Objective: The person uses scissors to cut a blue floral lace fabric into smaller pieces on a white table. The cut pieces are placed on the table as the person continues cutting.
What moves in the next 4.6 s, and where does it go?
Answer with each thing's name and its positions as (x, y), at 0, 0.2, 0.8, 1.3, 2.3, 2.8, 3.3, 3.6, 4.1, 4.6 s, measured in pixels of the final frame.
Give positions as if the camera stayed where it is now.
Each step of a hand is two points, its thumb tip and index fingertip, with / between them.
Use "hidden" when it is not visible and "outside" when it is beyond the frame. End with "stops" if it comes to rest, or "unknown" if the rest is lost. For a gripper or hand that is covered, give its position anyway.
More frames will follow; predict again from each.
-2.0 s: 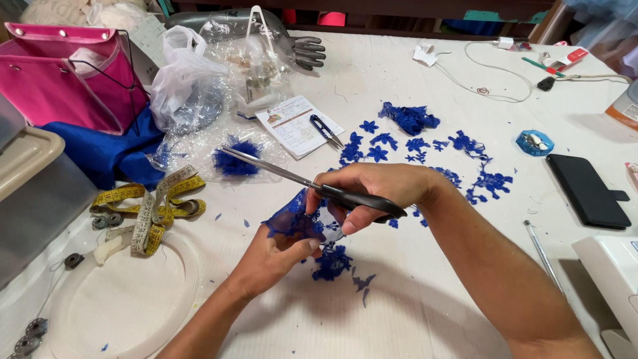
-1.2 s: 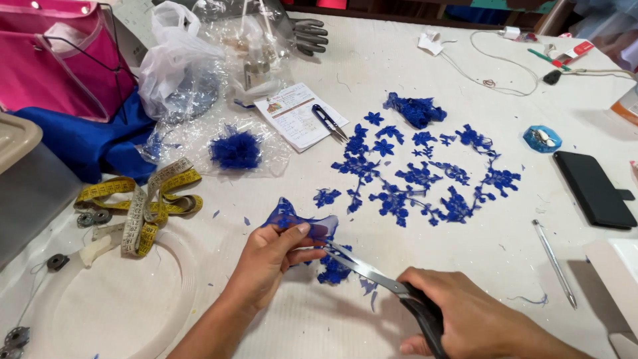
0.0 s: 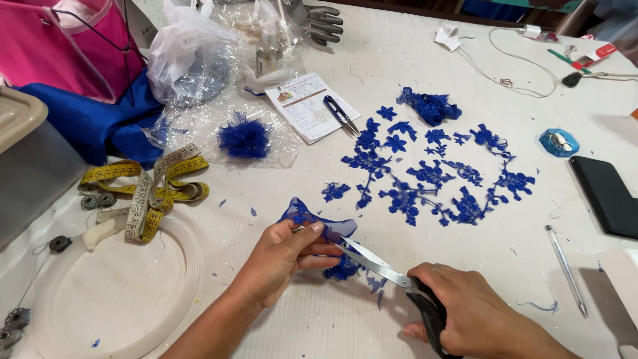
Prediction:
right hand: (400, 336)/(407, 283) (399, 329)/(405, 278) (399, 326)/(404, 277) (398, 322)/(403, 275) (396, 338)/(393, 287) (396, 343)/(392, 293) (407, 343)/(389, 310) (416, 340)/(389, 315) stops

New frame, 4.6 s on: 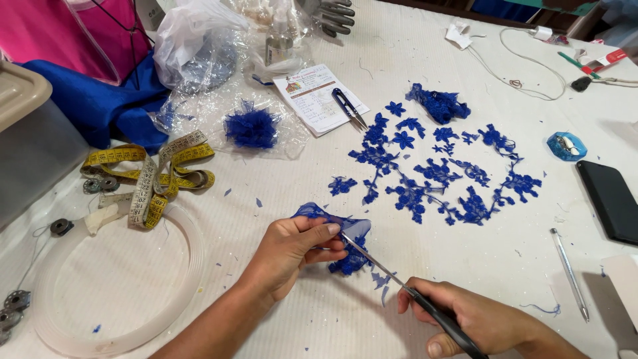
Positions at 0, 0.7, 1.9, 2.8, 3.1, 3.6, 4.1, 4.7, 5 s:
large black-handled scissors: (408, 289) (406, 287) (404, 288) (403, 287) (403, 288) (426, 278) (400, 188) (387, 183) (376, 181)
blue floral lace fabric on sheer mesh: (343, 234) (343, 233) (338, 226) (338, 226) (338, 226) (334, 218) (342, 227) (355, 244) (347, 246)
left hand: (337, 228)/(337, 228) (336, 228)/(335, 226) (336, 227)/(327, 225) (336, 227)/(329, 226) (337, 227)/(330, 224) (333, 223)/(327, 218) (351, 246)/(350, 235) (334, 234)/(318, 247) (349, 276)/(341, 199)
right hand: (426, 341)/(392, 312) (422, 340)/(390, 310) (407, 338)/(385, 307) (406, 340)/(389, 312) (402, 336)/(387, 311) (443, 328)/(409, 303) (377, 227)/(380, 208) (365, 238)/(364, 203) (363, 238)/(358, 206)

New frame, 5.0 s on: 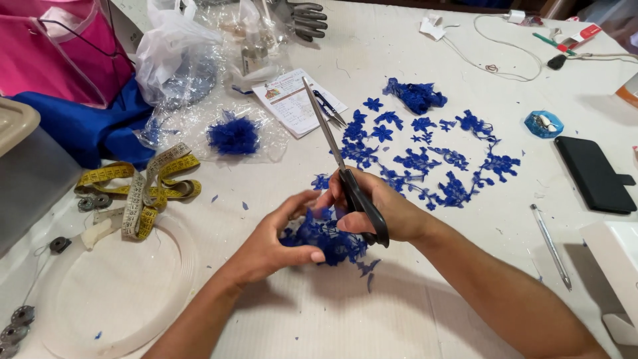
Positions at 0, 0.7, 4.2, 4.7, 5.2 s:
large black-handled scissors: (344, 173) (335, 159) hidden (380, 285) (377, 284)
blue floral lace fabric on sheer mesh: (323, 235) (305, 228) (315, 231) stops
left hand: (326, 263)/(318, 193) (325, 230)/(312, 235) (335, 233)/(335, 230) (331, 234)/(333, 233) (329, 246)/(331, 238)
right hand: (334, 226)/(331, 197) (316, 204)/(321, 171) unknown

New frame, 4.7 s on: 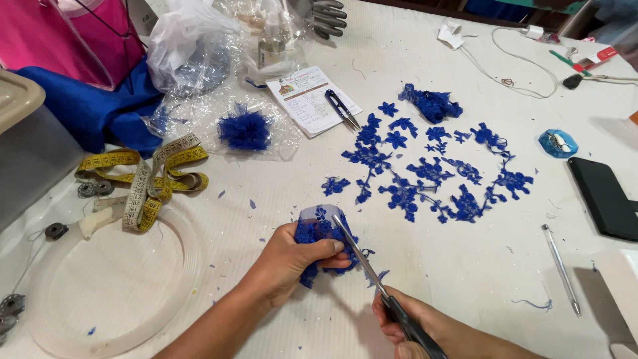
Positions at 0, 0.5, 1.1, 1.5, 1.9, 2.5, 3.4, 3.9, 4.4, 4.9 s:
large black-handled scissors: (385, 296) (385, 297) (383, 298) (383, 298) (384, 299) (384, 301) (387, 315) (397, 316) (392, 315) (389, 314)
blue floral lace fabric on sheer mesh: (322, 236) (322, 239) (323, 241) (322, 241) (321, 243) (320, 245) (332, 254) (349, 258) (350, 267) (350, 266)
left hand: (343, 243)/(344, 241) (340, 255)/(342, 246) (339, 257)/(341, 253) (337, 258)/(340, 253) (324, 235)/(324, 232) (321, 232)/(322, 229) (341, 266)/(341, 253) (352, 280)/(372, 265) (354, 287)/(374, 270) (354, 287)/(370, 274)
right hand: (377, 292)/(378, 313) (384, 323)/(377, 324) (389, 348)/(371, 322) (393, 355)/(369, 322) (395, 356)/(370, 321) (393, 358)/(370, 326) outside/(377, 323) outside/(389, 338) outside/(395, 343) (425, 358)/(397, 343)

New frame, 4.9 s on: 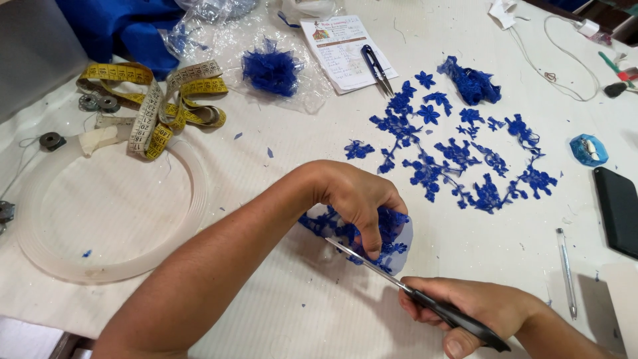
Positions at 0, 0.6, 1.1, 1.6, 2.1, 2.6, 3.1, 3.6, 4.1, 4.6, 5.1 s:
large black-handled scissors: (407, 289) (405, 288) (405, 288) (405, 288) (404, 287) (405, 288) (436, 284) (440, 276) (423, 274) (423, 273) (431, 275)
blue floral lace fabric on sheer mesh: (371, 235) (369, 237) (368, 238) (368, 239) (367, 241) (368, 242) (360, 204) (352, 198) stops
left hand: (373, 257)/(389, 246) (373, 260)/(391, 247) (373, 260)/(389, 248) (373, 263)/(391, 253) (373, 265)/(392, 256) (373, 267)/(390, 258) (389, 196)/(383, 185) (366, 203)/(357, 176) (364, 214)/(358, 183) (368, 218)/(362, 193) (365, 212)/(361, 194)
right hand: (448, 339)/(405, 319) (444, 341)/(410, 318) (444, 342)/(413, 318) (445, 338)/(409, 315) (446, 341)/(412, 315) (447, 340)/(414, 315) (463, 336)/(420, 290) (424, 337)/(435, 296) (405, 332)/(426, 291) (403, 330)/(422, 288) (412, 331)/(432, 289)

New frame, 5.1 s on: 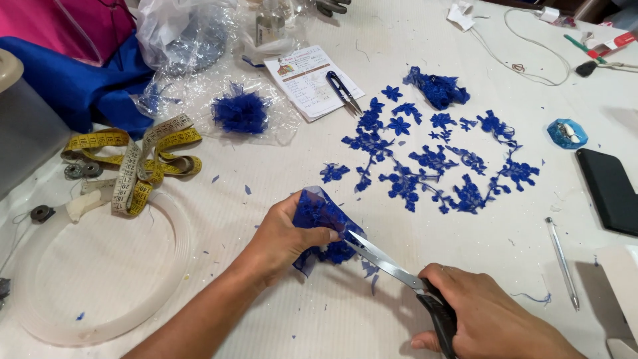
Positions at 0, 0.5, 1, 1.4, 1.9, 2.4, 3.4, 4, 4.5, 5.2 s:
blue floral lace fabric on sheer mesh: (324, 225) (323, 226) (325, 228) (326, 229) (323, 229) (323, 229) (322, 232) (323, 232) (323, 232) (323, 239)
left hand: (338, 235)/(333, 218) (340, 235)/(335, 214) (344, 241)/(338, 217) (344, 244)/(338, 219) (340, 242)/(337, 214) (341, 244)/(339, 217) (338, 253)/(339, 227) (338, 254)/(340, 228) (337, 255)/(339, 232) (338, 227)/(331, 226)
right hand: (405, 346)/(423, 300) (403, 347)/(422, 301) (399, 346)/(414, 301) (426, 334)/(400, 299) (430, 336)/(399, 303) (435, 337)/(398, 299) (438, 338)/(400, 305) (443, 335)/(402, 297) (442, 340)/(403, 306) (446, 331)/(401, 298)

